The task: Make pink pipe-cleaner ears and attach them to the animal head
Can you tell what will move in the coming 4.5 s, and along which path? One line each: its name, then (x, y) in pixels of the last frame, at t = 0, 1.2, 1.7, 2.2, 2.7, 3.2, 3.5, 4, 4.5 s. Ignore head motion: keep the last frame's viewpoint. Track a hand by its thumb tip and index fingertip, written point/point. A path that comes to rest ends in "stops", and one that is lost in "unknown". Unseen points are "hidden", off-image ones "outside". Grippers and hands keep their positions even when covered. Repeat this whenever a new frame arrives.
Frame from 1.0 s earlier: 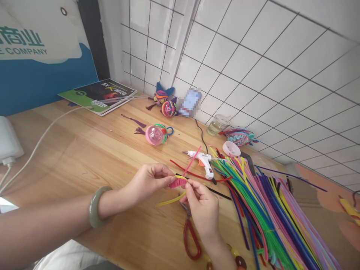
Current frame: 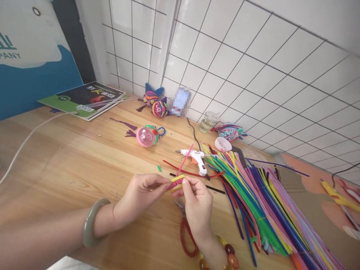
pink woven pipe-cleaner ear: (177, 182) (172, 181) (173, 182) (173, 182) (172, 182) (171, 184) (172, 184) (173, 183) (164, 167)
left hand: (169, 186)/(172, 185) (169, 177)/(168, 178) (170, 178)/(168, 179) (169, 178)/(168, 179) (169, 179)/(168, 179) (170, 179)/(167, 179) (170, 179)/(167, 180) (172, 184)/(171, 179) (165, 168)/(166, 169)
right hand: (185, 179)/(182, 181) (183, 178)/(177, 176) (182, 179)/(178, 186) (182, 179)/(178, 183) (180, 180)/(177, 187) (180, 180)/(177, 189) (181, 180)/(177, 187) (182, 178)/(180, 187) (188, 178)/(184, 183)

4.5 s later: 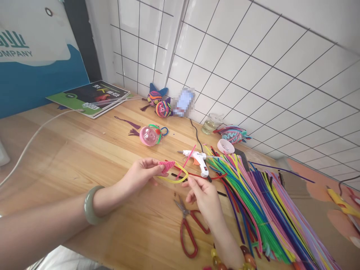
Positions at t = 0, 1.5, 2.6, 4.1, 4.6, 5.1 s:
pink woven pipe-cleaner ear: (166, 167) (168, 174) (160, 170) stops
yellow pipe cleaner: (185, 178) (179, 197) stops
white hot glue gun: (199, 158) hidden (198, 180) stops
left hand: (167, 167)/(168, 169) (169, 171)/(169, 172) (163, 162)/(162, 164) stops

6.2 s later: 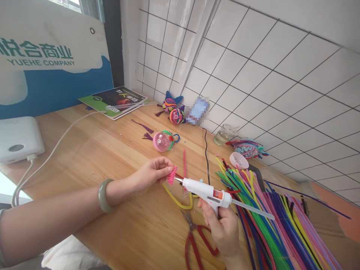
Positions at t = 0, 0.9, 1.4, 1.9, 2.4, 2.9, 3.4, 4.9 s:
pink woven pipe-cleaner ear: (172, 175) (173, 166) (180, 179) (181, 188) (181, 189) stops
white hot glue gun: (207, 194) (211, 177) stops
left hand: (175, 168)/(174, 170) (173, 166)/(171, 166) (178, 178)/(176, 176) (182, 188)/(181, 187) (182, 189)/(181, 188) (181, 190)/(181, 188) (182, 191)/(180, 188) (181, 190)/(184, 181)
right hand: (204, 205)/(201, 203) (198, 194)/(199, 199) (197, 195)/(194, 192) (191, 196)/(187, 190) (190, 198)/(186, 191) (189, 198)/(184, 190) stops

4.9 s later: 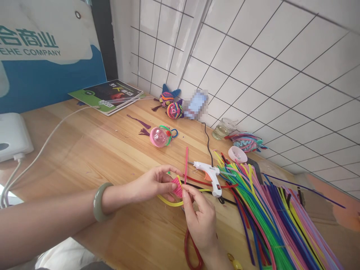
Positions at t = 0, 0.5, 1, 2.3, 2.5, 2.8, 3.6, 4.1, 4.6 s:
pink woven pipe-cleaner ear: (177, 187) (177, 188) (177, 184) (177, 179) (178, 179) (178, 178) (181, 183) (187, 185) (183, 195)
yellow pipe cleaner: (182, 202) (182, 203) (182, 198) (184, 189) (185, 188) (185, 188) (187, 194) (193, 199) (190, 207)
left hand: (180, 186)/(182, 177) (180, 187)/(179, 178) (180, 182)/(178, 174) (178, 176)/(175, 169) (178, 176)/(176, 169) (178, 176)/(177, 157) (181, 185)/(172, 150) (176, 170)/(177, 175) (180, 183)/(177, 185)
right hand: (186, 195)/(181, 187) (186, 195)/(181, 187) (185, 195)/(183, 184) (184, 192)/(184, 178) (184, 191)/(185, 178) (185, 191)/(184, 180) (186, 191)/(183, 188) (195, 191)/(191, 191) (190, 196)/(187, 198)

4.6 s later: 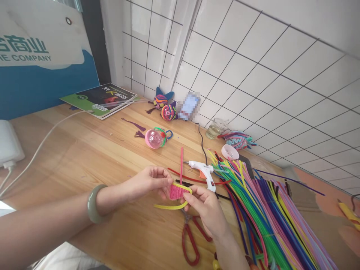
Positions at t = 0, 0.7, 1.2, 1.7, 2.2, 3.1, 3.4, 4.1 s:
pink woven pipe-cleaner ear: (178, 193) (179, 197) (173, 204) (172, 202) (170, 201) (171, 199) (171, 197) (169, 191)
yellow pipe cleaner: (185, 203) (187, 200) (183, 204) (179, 203) (177, 203) (177, 203) (178, 202) (175, 198)
left hand: (175, 181)/(172, 184) (175, 192)/(178, 181) (176, 189)/(178, 196) (177, 193)/(175, 196) (176, 191)/(177, 198) (176, 190)/(178, 192) (176, 187)/(177, 191) (175, 181)/(176, 184)
right hand: (185, 193)/(182, 196) (187, 189)/(184, 191) (181, 194)/(178, 198) (179, 193)/(176, 192) (179, 193)/(174, 190) (181, 193)/(175, 187) (181, 193)/(176, 189) (179, 194)/(174, 180)

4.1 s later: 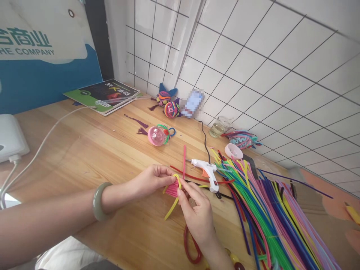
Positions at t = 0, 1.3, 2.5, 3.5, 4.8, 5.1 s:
pink woven pipe-cleaner ear: (172, 189) (170, 184) (164, 170) stops
yellow pipe cleaner: (178, 196) (184, 183) (176, 168) (172, 161) stops
white hot glue gun: (207, 169) (207, 169) (216, 166) (192, 182) stops
left hand: (178, 179)/(179, 182) (176, 179)/(176, 175) (171, 163)/(169, 165) (169, 160)/(167, 162) (170, 164)/(167, 165) (170, 163)/(167, 165)
right hand: (182, 192)/(177, 178) (202, 181)/(200, 175) (219, 179)/(210, 187) (190, 195)/(190, 193) (187, 193)/(189, 182) (188, 193)/(191, 183)

